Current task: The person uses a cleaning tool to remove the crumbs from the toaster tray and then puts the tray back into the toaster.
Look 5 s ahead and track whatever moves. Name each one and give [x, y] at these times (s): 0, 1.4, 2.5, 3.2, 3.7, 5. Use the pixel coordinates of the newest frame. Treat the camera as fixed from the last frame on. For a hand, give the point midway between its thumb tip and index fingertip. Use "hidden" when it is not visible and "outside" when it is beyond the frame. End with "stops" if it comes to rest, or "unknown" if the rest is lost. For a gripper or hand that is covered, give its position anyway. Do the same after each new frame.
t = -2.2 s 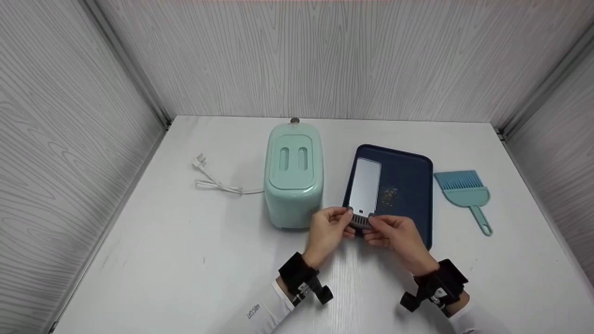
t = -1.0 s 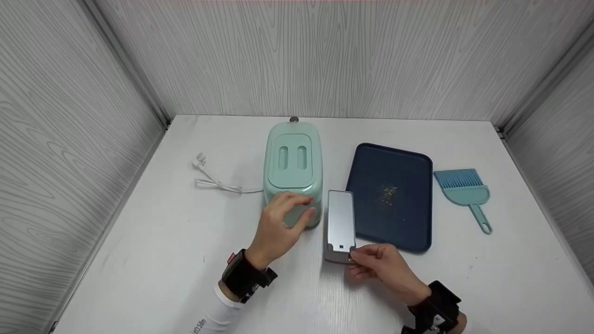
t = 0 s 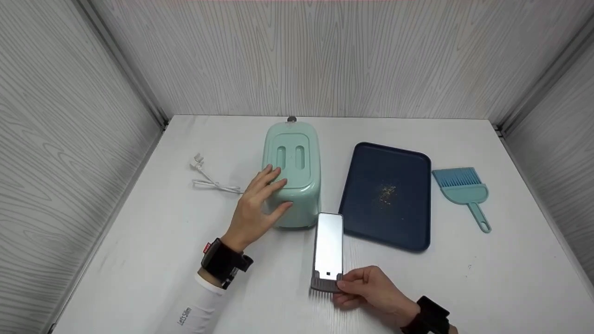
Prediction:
metal crumb tray: [329, 252] [306, 269] [296, 262] [295, 254] [294, 248] [293, 239]
right hand: [332, 283] [316, 297] [303, 288] [301, 278] [300, 267] [298, 249]

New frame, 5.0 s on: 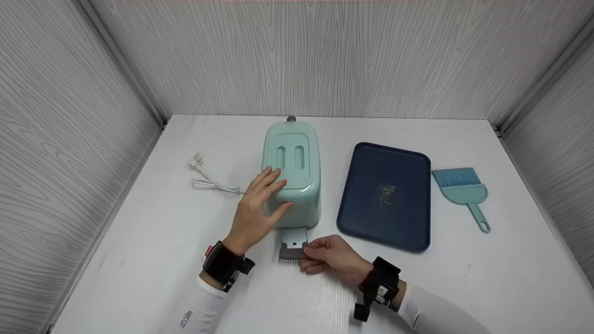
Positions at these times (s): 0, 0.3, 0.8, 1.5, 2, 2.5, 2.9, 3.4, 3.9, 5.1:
right hand: [298, 249] [299, 245] [300, 239] [300, 232] [302, 227] [302, 227] [302, 226] [302, 225] [309, 225] [304, 217]

